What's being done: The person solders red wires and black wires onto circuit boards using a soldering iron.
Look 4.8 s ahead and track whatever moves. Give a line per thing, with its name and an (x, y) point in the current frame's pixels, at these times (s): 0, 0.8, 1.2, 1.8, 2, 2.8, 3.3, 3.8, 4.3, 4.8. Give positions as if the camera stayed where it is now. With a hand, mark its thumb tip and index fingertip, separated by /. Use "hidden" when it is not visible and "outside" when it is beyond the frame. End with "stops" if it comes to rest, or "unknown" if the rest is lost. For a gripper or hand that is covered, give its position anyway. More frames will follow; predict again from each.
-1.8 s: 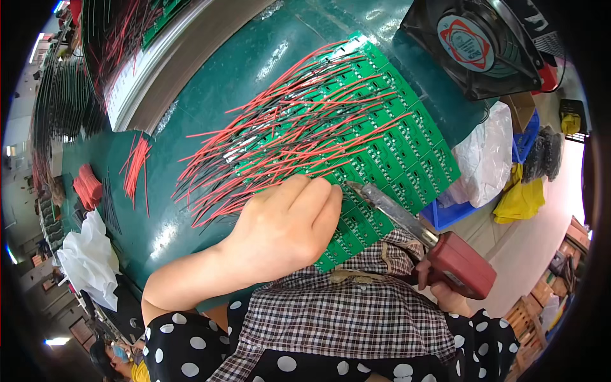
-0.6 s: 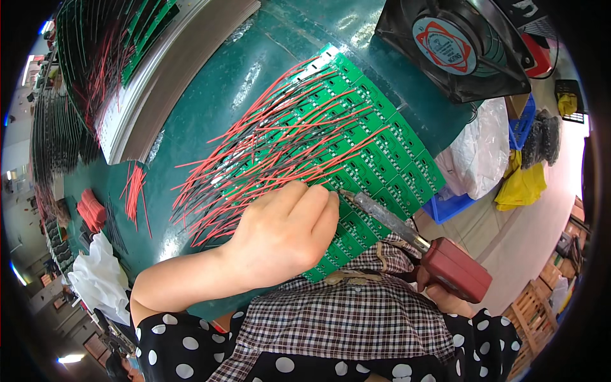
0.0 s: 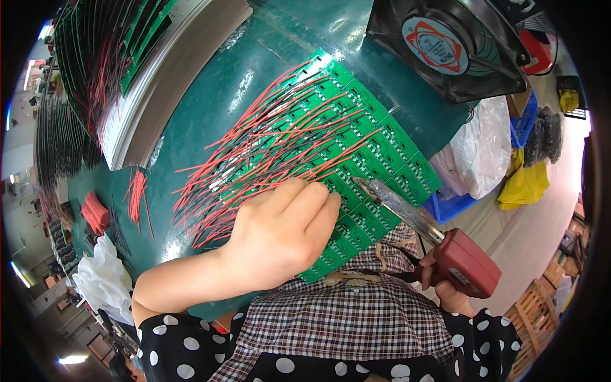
soldering gun with dark red body: (447, 246) (441, 248) (453, 237) (448, 241) (445, 243) (461, 232) (458, 237) (473, 224) (467, 225) (477, 222)
left hand: (313, 221)/(329, 195) (321, 214)/(336, 187) (326, 210)/(340, 183) (330, 197)/(350, 173) (330, 195)/(349, 174) (344, 191)/(364, 164) (344, 191)/(363, 165) (355, 171)/(371, 152) (358, 173)/(377, 150) (362, 178)/(375, 151)
right hand: (417, 283)/(426, 252) (417, 285)/(436, 242) (425, 283)/(433, 240) (421, 278)/(431, 247) (424, 273)/(434, 247) (450, 280)/(454, 222) (426, 275)/(441, 240) (465, 269)/(460, 220) (460, 269)/(459, 224) (468, 270)/(465, 221)

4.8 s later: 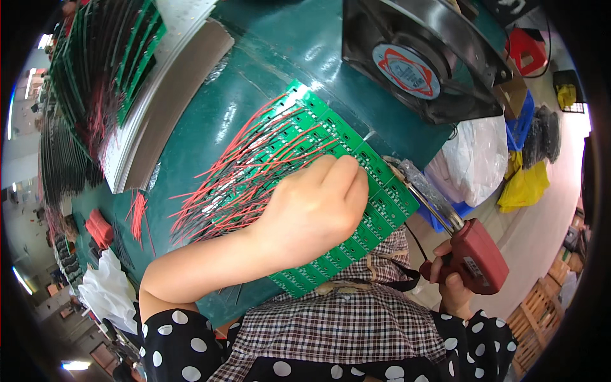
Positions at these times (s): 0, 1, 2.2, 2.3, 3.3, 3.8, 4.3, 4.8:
soldering gun with dark red body: (464, 239) (464, 258) (469, 264) (468, 263) (445, 258) (343, 308) (422, 269) (400, 291)
bunch of red wires: (137, 215) (137, 217) (121, 245) (121, 244) (227, 341) (287, 351) (232, 313) (256, 285)
left hand: (347, 201)/(359, 175) (153, 208)/(143, 191) (131, 220)/(129, 211) (132, 220)/(130, 211) (249, 304)/(262, 301) (314, 329)/(327, 325) (269, 292)/(273, 282) (267, 278)/(269, 266)
right hand: (452, 286)/(453, 237) (439, 287)/(459, 255) (450, 288)/(464, 263) (450, 287)/(464, 263) (417, 281)/(427, 258) (357, 316)/(356, 307) (396, 294)/(404, 274) (384, 330)/(393, 285)

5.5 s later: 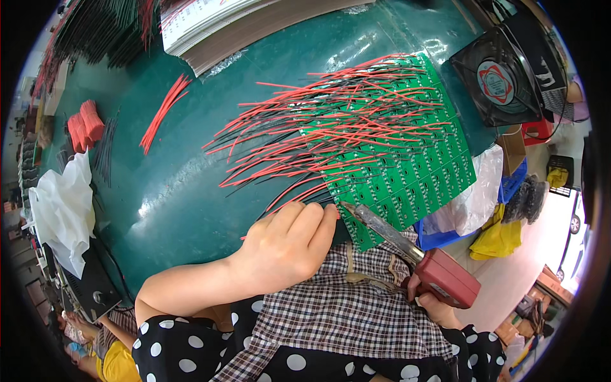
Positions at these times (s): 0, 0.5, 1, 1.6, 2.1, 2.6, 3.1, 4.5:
soldering gun with dark red body: (430, 265) (430, 265) (440, 261) (433, 262) (434, 263) (430, 263) (442, 260) (444, 255)
bunch of red wires: (336, 214) (337, 213) (291, 224) (300, 217) (300, 218) (295, 219) (303, 212) (331, 208)
left hand: (314, 229)/(327, 209) (313, 228)/(325, 207) (319, 228)/(330, 208) (328, 223)/(344, 199) (324, 221)/(342, 197) (321, 219)/(337, 197) (332, 220)/(346, 196) (358, 206)/(377, 180)
right hand: (403, 297)/(410, 274) (404, 302)/(417, 267) (412, 301)/(419, 262) (408, 297)/(419, 263) (410, 301)/(423, 265) (409, 303)/(425, 259) (424, 302)/(436, 249) (428, 294)/(432, 256)

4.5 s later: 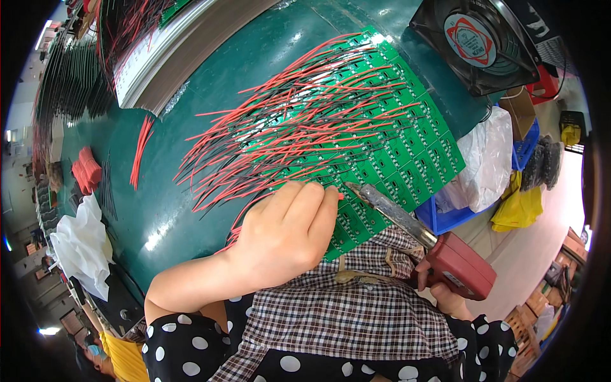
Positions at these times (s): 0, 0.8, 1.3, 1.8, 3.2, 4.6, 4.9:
soldering gun with dark red body: (441, 249) (449, 247) (448, 248) (449, 247) (468, 234) stops
bunch of red wires: (286, 222) (284, 222) (292, 216) (292, 214) (311, 205) (326, 190) (337, 184)
left hand: (319, 214)/(333, 187) (315, 219)/(330, 187) (330, 208)/(347, 177) (330, 206)/(344, 177) (350, 196)/(367, 165) (372, 182)/(387, 154) (379, 182)/(398, 152)
right hand: (424, 293)/(429, 250) (423, 279)/(440, 248) (419, 281)/(430, 257) (422, 278)/(434, 255) (459, 279)/(456, 231) (468, 274)/(458, 230) (446, 280)/(454, 237)

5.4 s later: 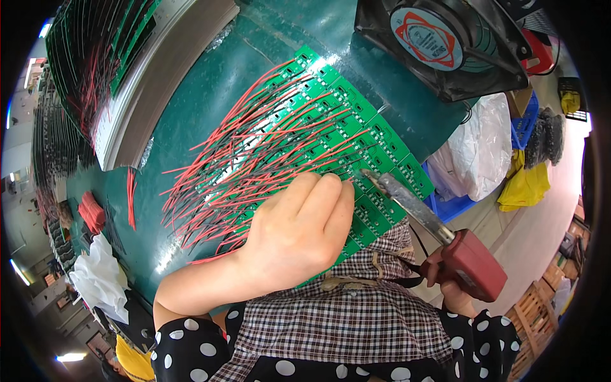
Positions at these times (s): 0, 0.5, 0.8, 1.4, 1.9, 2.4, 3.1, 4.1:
soldering gun with dark red body: (456, 247) (465, 237) (461, 240) (481, 226) (479, 205) (482, 212) (479, 227) (462, 233)
left hand: (331, 211)/(341, 184) (339, 196)/(356, 169) (342, 197)/(360, 168) (356, 204)/(355, 180) (126, 184)/(122, 181) (119, 190)/(116, 191) (356, 177)/(377, 160) (360, 159)/(375, 125)
right hand: (425, 279)/(441, 249) (453, 288)/(451, 234) (433, 283)/(442, 248) (466, 265)/(462, 227) (469, 241)/(470, 209) (471, 249)/(471, 213) (462, 273)/(462, 223) (449, 279)/(449, 224)

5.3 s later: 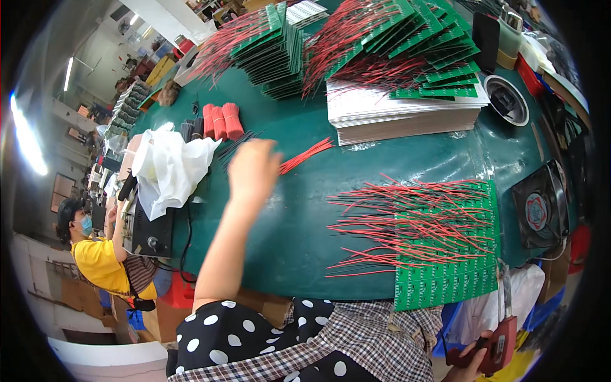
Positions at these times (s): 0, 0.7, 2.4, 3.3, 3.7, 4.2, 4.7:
soldering gun with dark red body: (502, 331) (499, 330) (484, 324) (446, 328) (454, 368) (438, 349) (434, 351)
bunch of black wires: (232, 148) (257, 154) (380, 321) (387, 337) (399, 301) (390, 283) (391, 278)
left hand: (278, 156)/(270, 143) (249, 160)/(250, 151) (381, 320)/(390, 322) (401, 337)/(406, 337) (368, 294)/(394, 286) (364, 290)/(383, 277) (363, 289)/(384, 274)
right hand: (480, 351)/(497, 333) (475, 348)/(488, 334) (450, 337)/(467, 323) (434, 343)/(460, 327) (435, 372)/(442, 368) (409, 371)/(425, 348) (402, 374)/(427, 348)

